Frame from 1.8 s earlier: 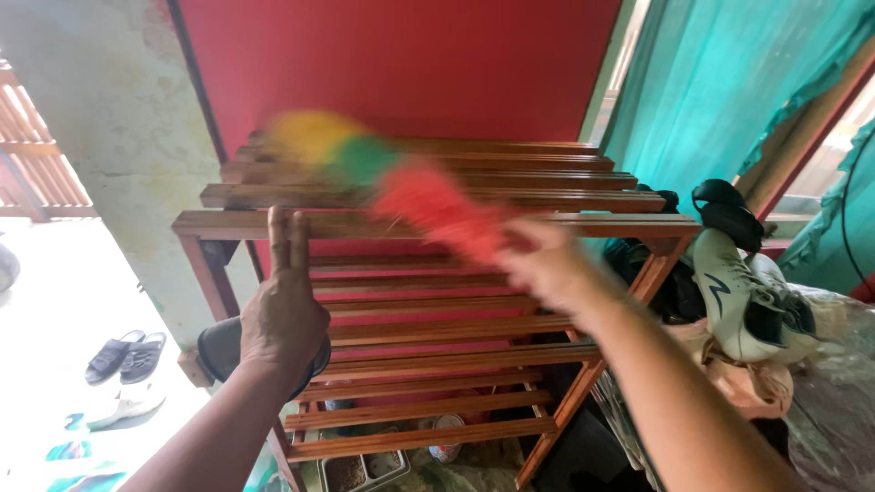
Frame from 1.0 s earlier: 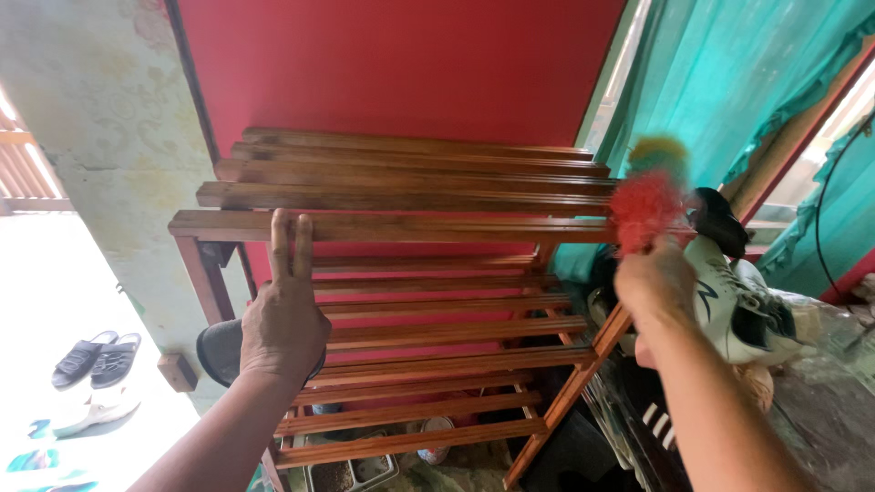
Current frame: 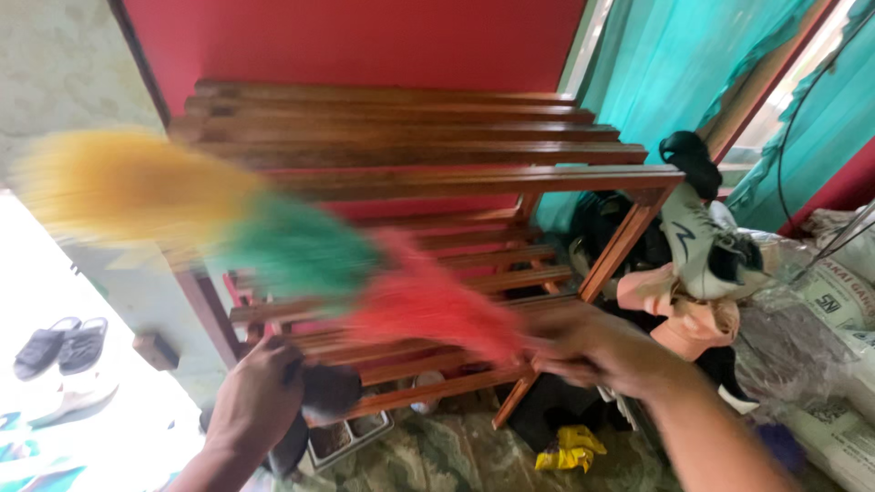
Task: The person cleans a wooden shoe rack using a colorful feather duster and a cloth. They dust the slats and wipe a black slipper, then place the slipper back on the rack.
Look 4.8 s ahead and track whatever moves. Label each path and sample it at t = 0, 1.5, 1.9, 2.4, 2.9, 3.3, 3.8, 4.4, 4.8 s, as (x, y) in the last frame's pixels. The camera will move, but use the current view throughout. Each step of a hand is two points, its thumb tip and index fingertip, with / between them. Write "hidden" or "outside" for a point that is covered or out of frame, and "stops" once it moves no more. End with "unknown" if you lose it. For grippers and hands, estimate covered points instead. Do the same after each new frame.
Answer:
colorful feather duster: (335, 267) (412, 239) (497, 245) (502, 260) (514, 286) (517, 287) (477, 406) (463, 369) (351, 424)
dark grey cloth: (317, 399) (319, 399) (378, 288) (382, 291) (380, 304) (337, 356) (299, 432) (323, 474) (339, 471)
left hand: (297, 367)/(296, 364) (313, 347)/(306, 338) (369, 256)/(365, 254) (368, 261)/(360, 258) (363, 277)/(357, 272) (313, 320)/(311, 311) (281, 387)/(284, 379) (313, 432)/(314, 425) (326, 429)/(326, 423)
right hand: (539, 340)/(517, 355) (509, 303)/(506, 321) (539, 286)/(532, 297) (530, 310)/(525, 307) (530, 352)/(521, 360) (535, 365)/(529, 371) (548, 460)/(547, 473) (498, 437)/(496, 449) (421, 452)/(428, 469)

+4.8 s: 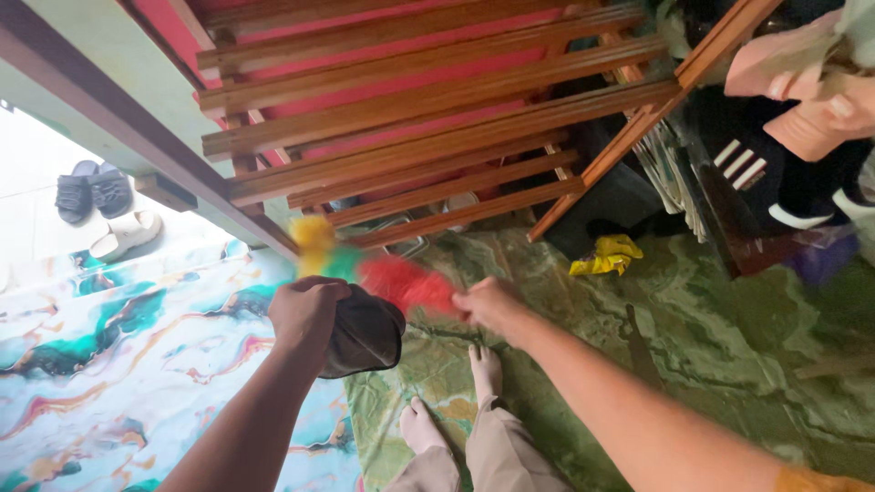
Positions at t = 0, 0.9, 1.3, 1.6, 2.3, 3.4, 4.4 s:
colorful feather duster: (376, 273) (509, 177) (545, 170) (432, 273) (561, 230) (641, 47) (716, 38)
dark grey cloth: (361, 331) (372, 272) (379, 279) (387, 298) (359, 324) (470, 241) outside
left hand: (339, 291)/(340, 283) (345, 238)/(342, 234) (352, 244)/(351, 238) (364, 259)/(362, 256) (341, 279)/(337, 272) (449, 186)/(439, 180) outside
right hand: (454, 298)/(463, 313) (505, 221)/(501, 209) (542, 216)/(535, 229) (515, 290)/(518, 307) (573, 289)/(574, 312) (703, 151)/(691, 153) outside

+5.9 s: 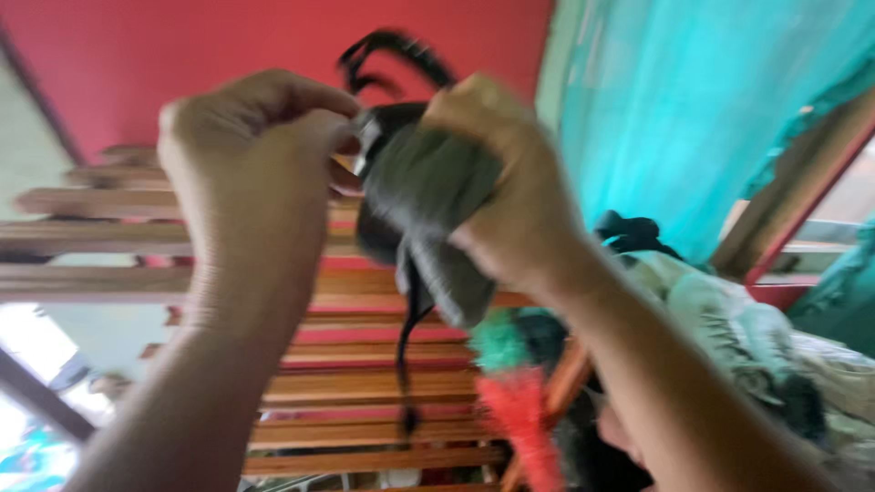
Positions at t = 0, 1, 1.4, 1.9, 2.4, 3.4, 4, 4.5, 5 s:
dark grey cloth: (435, 205) outside (304, 289) (200, 456) outside outside (252, 470) (318, 462) outside
black strapped sandal: (390, 137) (270, 243) (258, 410) outside outside outside outside (244, 490) outside
left hand: (325, 120)/(353, 103) (131, 184)/(221, 173) (230, 342)/(243, 355) (122, 478)/(228, 475) outside outside outside outside (229, 435)/(257, 439)
right hand: (395, 197)/(405, 137) (213, 490)/(193, 394) (306, 284)/(301, 246) outside/(185, 471) outside outside outside/(247, 464) outside/(311, 449) outside/(338, 491)

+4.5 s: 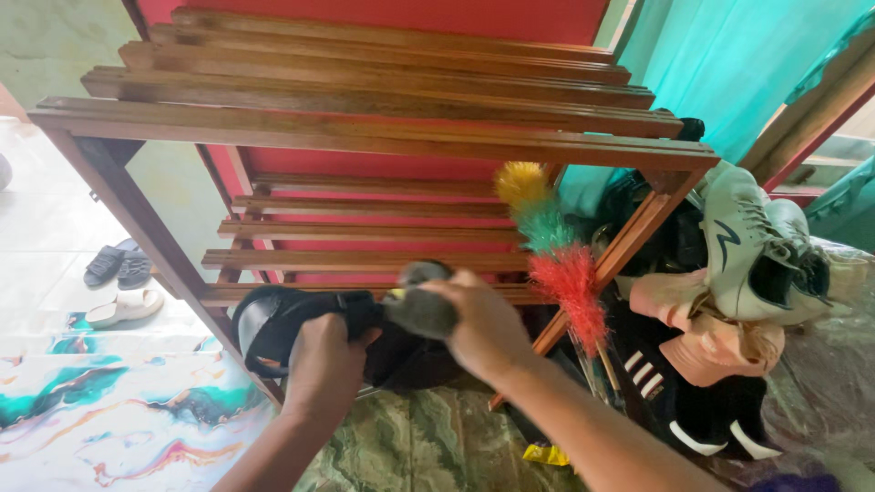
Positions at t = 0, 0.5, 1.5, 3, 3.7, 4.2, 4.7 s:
dark grey cloth: (424, 303) (445, 336) (460, 353) (484, 311) (501, 313) (535, 273) (500, 314)
black strapped sandal: (349, 335) (367, 343) (375, 272) (435, 342) (449, 362) (459, 337) (452, 340)
left hand: (377, 334)/(352, 345) (344, 284)/(365, 289) (333, 250)/(347, 236) (437, 305)/(445, 311) (431, 306)/(434, 317) (435, 302)/(423, 289) (461, 296)/(441, 281)
right hand: (440, 325)/(417, 294) (455, 371)/(432, 332) (466, 379)/(448, 350) (463, 329)/(452, 329) (476, 312)/(491, 315) (541, 239)/(531, 250) (471, 296)/(471, 313)

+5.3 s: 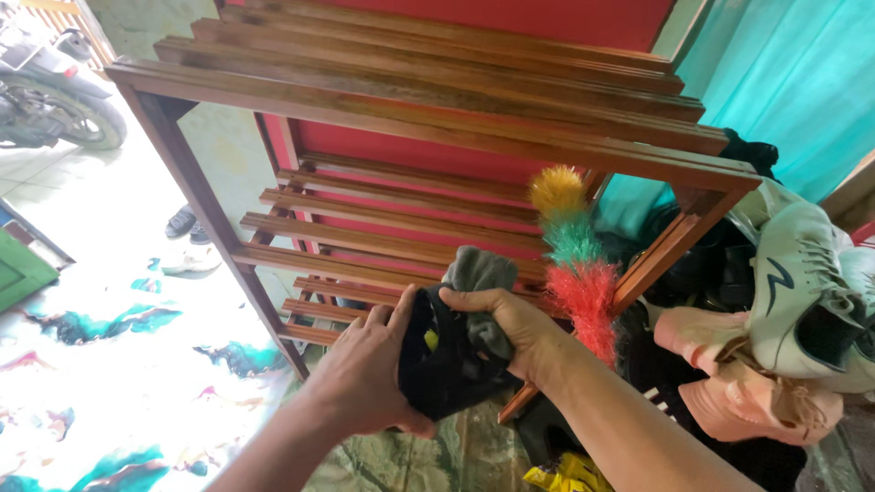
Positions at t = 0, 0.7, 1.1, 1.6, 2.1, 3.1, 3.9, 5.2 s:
dark grey cloth: (481, 294) (458, 286) (467, 274) (479, 267) (501, 228) (439, 320) (471, 279) (361, 430)
black strapped sandal: (440, 358) (415, 353) (413, 348) (413, 343) (407, 341) (401, 366) (395, 293) (265, 307)
left hand: (428, 434)/(407, 280) (414, 417)/(369, 279) (415, 406)/(343, 265) (423, 407)/(372, 303) (408, 391)/(351, 293) (402, 407)/(359, 276) (399, 354)/(331, 260) (335, 393)/(272, 326)
right hand: (443, 296)/(437, 312) (419, 294)/(414, 302) (425, 279)/(426, 284) (447, 269)/(445, 272) (461, 250)/(471, 216) (438, 341)/(435, 339) (479, 287)/(475, 271) (351, 384)/(345, 401)

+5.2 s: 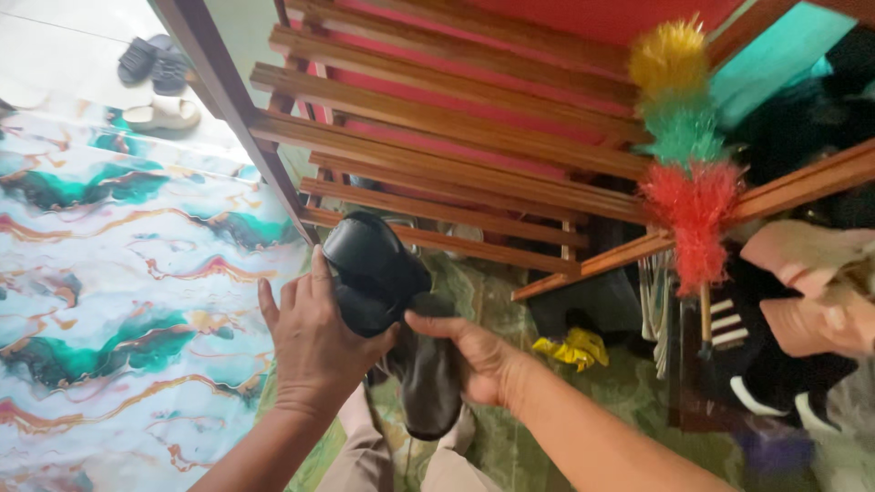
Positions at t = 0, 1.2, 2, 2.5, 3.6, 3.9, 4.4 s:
dark grey cloth: (431, 376) (427, 279) (463, 272) (434, 264) (420, 258) (482, 278) (840, 332)
black strapped sandal: (372, 273) (378, 226) (358, 187) stops
left hand: (396, 333)/(309, 251) (373, 251)/(364, 226) (359, 207)/(342, 196) (340, 215)/(322, 232) (408, 235)/(415, 221) (475, 246)/(484, 233) (819, 303)/(841, 294)
right hand: (415, 324)/(404, 339) (396, 263)/(411, 258) (439, 256)/(443, 262) (412, 243)/(411, 248) (416, 195)/(397, 220) (487, 219)/(472, 228) outside

